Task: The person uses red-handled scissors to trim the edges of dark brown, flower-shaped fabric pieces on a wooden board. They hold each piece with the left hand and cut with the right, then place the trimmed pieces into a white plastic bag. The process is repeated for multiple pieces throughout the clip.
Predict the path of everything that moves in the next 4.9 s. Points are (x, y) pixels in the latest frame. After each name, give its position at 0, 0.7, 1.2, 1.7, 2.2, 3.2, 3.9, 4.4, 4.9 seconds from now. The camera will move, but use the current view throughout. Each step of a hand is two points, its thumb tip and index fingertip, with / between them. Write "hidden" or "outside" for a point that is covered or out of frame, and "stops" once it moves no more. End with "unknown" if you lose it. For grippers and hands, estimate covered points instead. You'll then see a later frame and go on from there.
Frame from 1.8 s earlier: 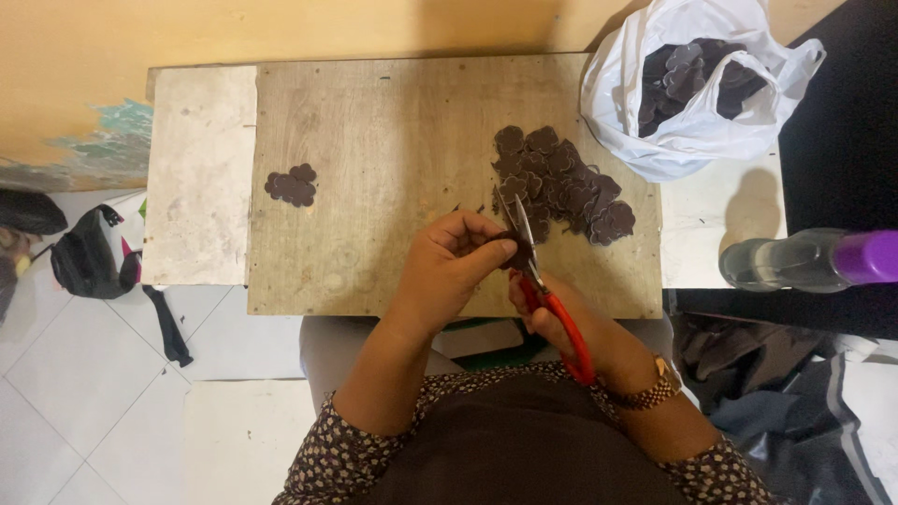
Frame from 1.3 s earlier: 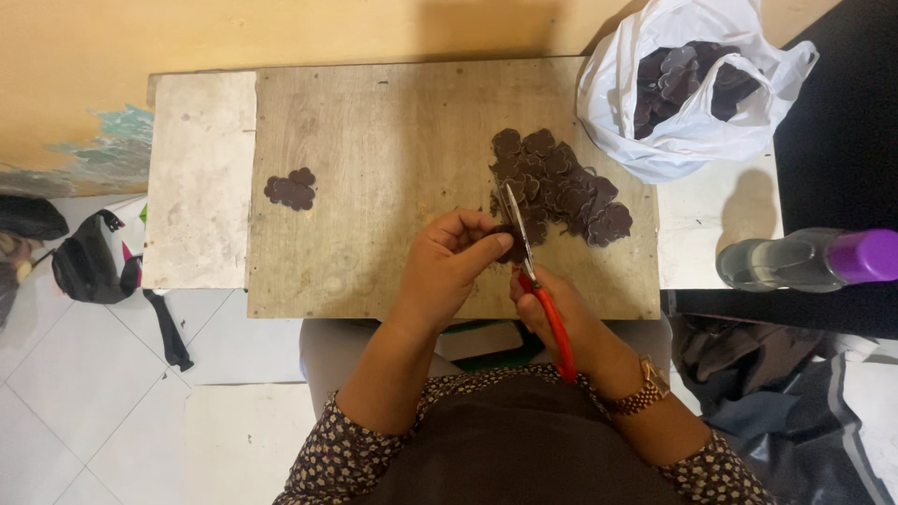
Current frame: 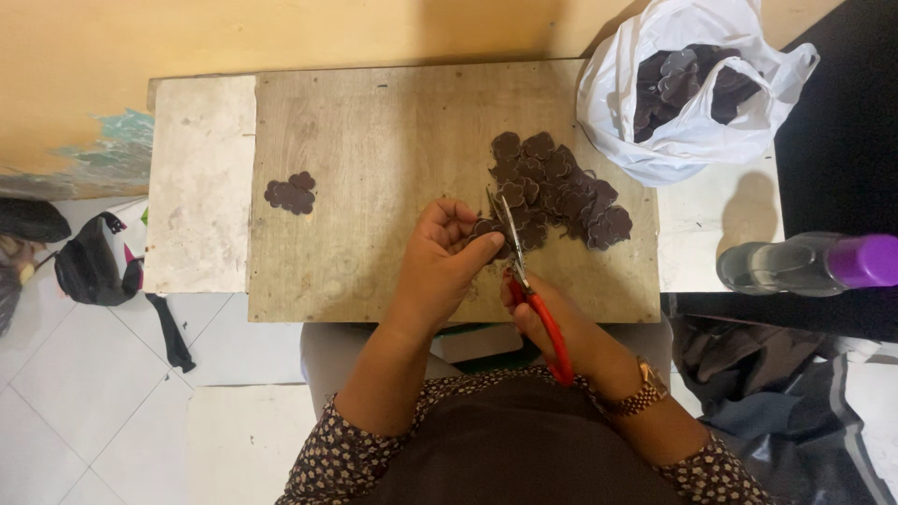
right hand: (520, 309)/(506, 306) (507, 297)/(502, 306) (508, 289)/(502, 309) (525, 290)/(514, 300) (509, 310)/(502, 308) stops

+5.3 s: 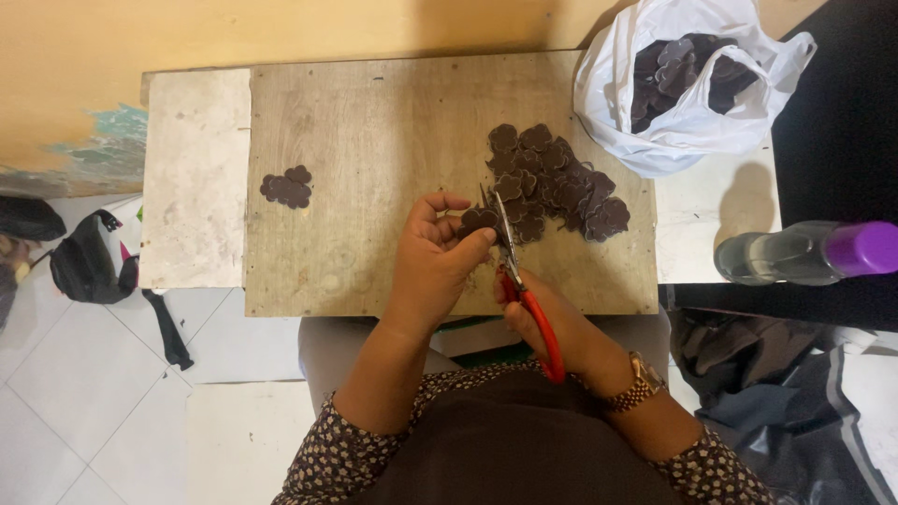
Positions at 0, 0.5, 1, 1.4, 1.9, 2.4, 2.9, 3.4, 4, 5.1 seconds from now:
left hand: (487, 230)/(468, 201) (486, 232)/(467, 203) (485, 231)/(466, 202) (483, 228)/(464, 197) (488, 223)/(491, 227) (491, 224)/(493, 234) (489, 223)/(493, 230) (491, 233)/(496, 231) (487, 233)/(491, 237) (477, 237)/(482, 243)
right hand: (508, 312)/(499, 301) (506, 307)/(504, 305) (510, 306)/(507, 310) (509, 304)/(509, 306) (509, 294)/(507, 304) (516, 297)/(507, 302) (514, 300)/(512, 304) (514, 302)/(509, 302) (517, 305)/(511, 307) (512, 306)/(516, 315)

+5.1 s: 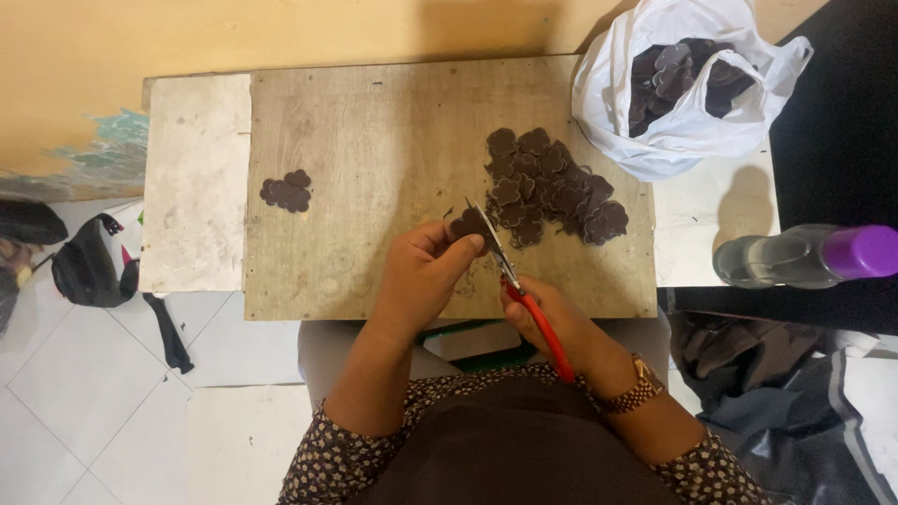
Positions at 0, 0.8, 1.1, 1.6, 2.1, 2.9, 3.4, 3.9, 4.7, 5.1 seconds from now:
right hand: (509, 308)/(514, 317) (507, 320)/(515, 320) (510, 315)/(515, 323) (510, 324)/(506, 323) (510, 322)/(506, 319) (506, 320)/(512, 320) (510, 327)/(502, 323) (510, 322)/(503, 321) (518, 328)/(504, 320) (517, 326)/(505, 318)

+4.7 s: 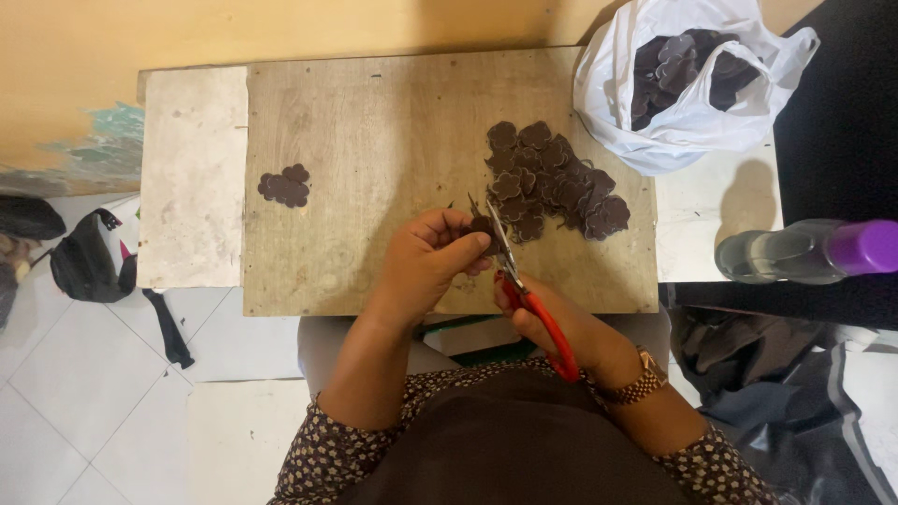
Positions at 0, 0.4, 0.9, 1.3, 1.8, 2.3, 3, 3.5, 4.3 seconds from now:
dark brown flower-shaped fabric piece: (481, 233) (482, 232) (491, 238) (495, 244) (496, 248) (498, 251) (500, 255) (499, 258) (493, 263)
left hand: (478, 237)/(480, 229) (478, 235)/(479, 231) (489, 242)/(491, 239) (495, 244)/(497, 241) (496, 249)/(490, 237) (497, 245)/(492, 242) (497, 243)/(498, 245) (493, 246)/(499, 249) (489, 251)/(493, 248)
right hand: (519, 318)/(505, 311) (518, 316)/(505, 309) (520, 325)/(493, 301) (520, 322)/(497, 306) (522, 317)/(499, 293) (521, 313)/(510, 307) (524, 322)/(508, 310) (527, 323)/(508, 311) (517, 333)/(492, 291)

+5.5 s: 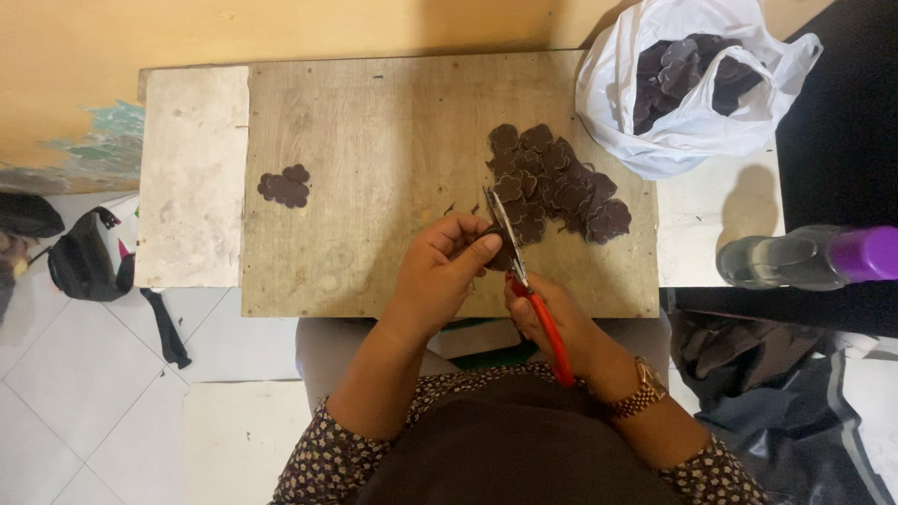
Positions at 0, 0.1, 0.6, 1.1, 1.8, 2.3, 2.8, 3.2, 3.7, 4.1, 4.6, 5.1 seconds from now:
dark brown flower-shaped fabric piece: (498, 251) (498, 251) (494, 252) (492, 255) (483, 250) (482, 250) (486, 252) (485, 254) (478, 254) (473, 234) (477, 239) (481, 241)
left hand: (494, 240)/(498, 239) (492, 239)/(496, 239) (488, 239)/(494, 238) (489, 243)/(491, 242) (477, 237)/(483, 237) (475, 235)/(483, 237) (483, 236)/(490, 237) (480, 240)/(485, 242) (476, 241)/(480, 242) (481, 238)/(483, 230) (485, 239)/(488, 239) (463, 226)/(486, 227)

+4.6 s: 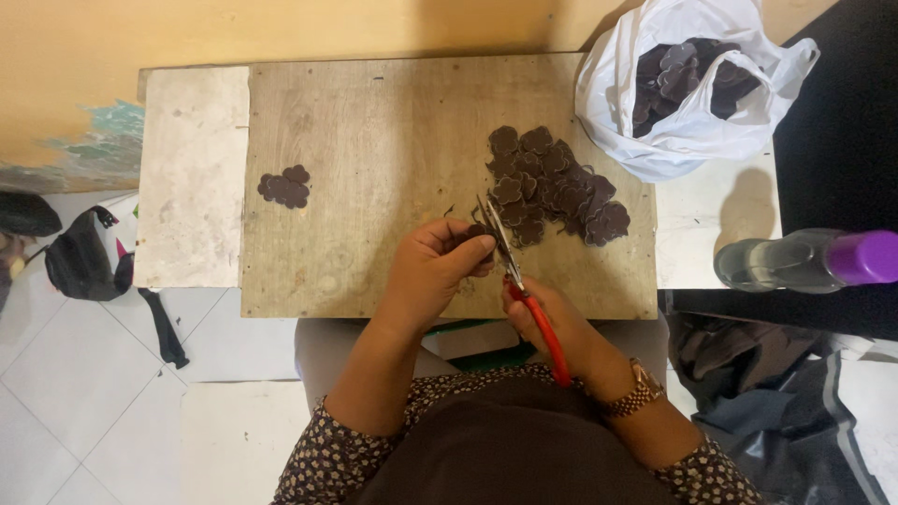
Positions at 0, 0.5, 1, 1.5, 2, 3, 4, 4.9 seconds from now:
left hand: (485, 240)/(488, 240) (463, 227)/(485, 228) (481, 233)/(490, 228) (484, 239)/(487, 237) (481, 236)/(485, 236) (484, 244)/(469, 220) (481, 236)/(462, 213) (477, 246)/(455, 224)

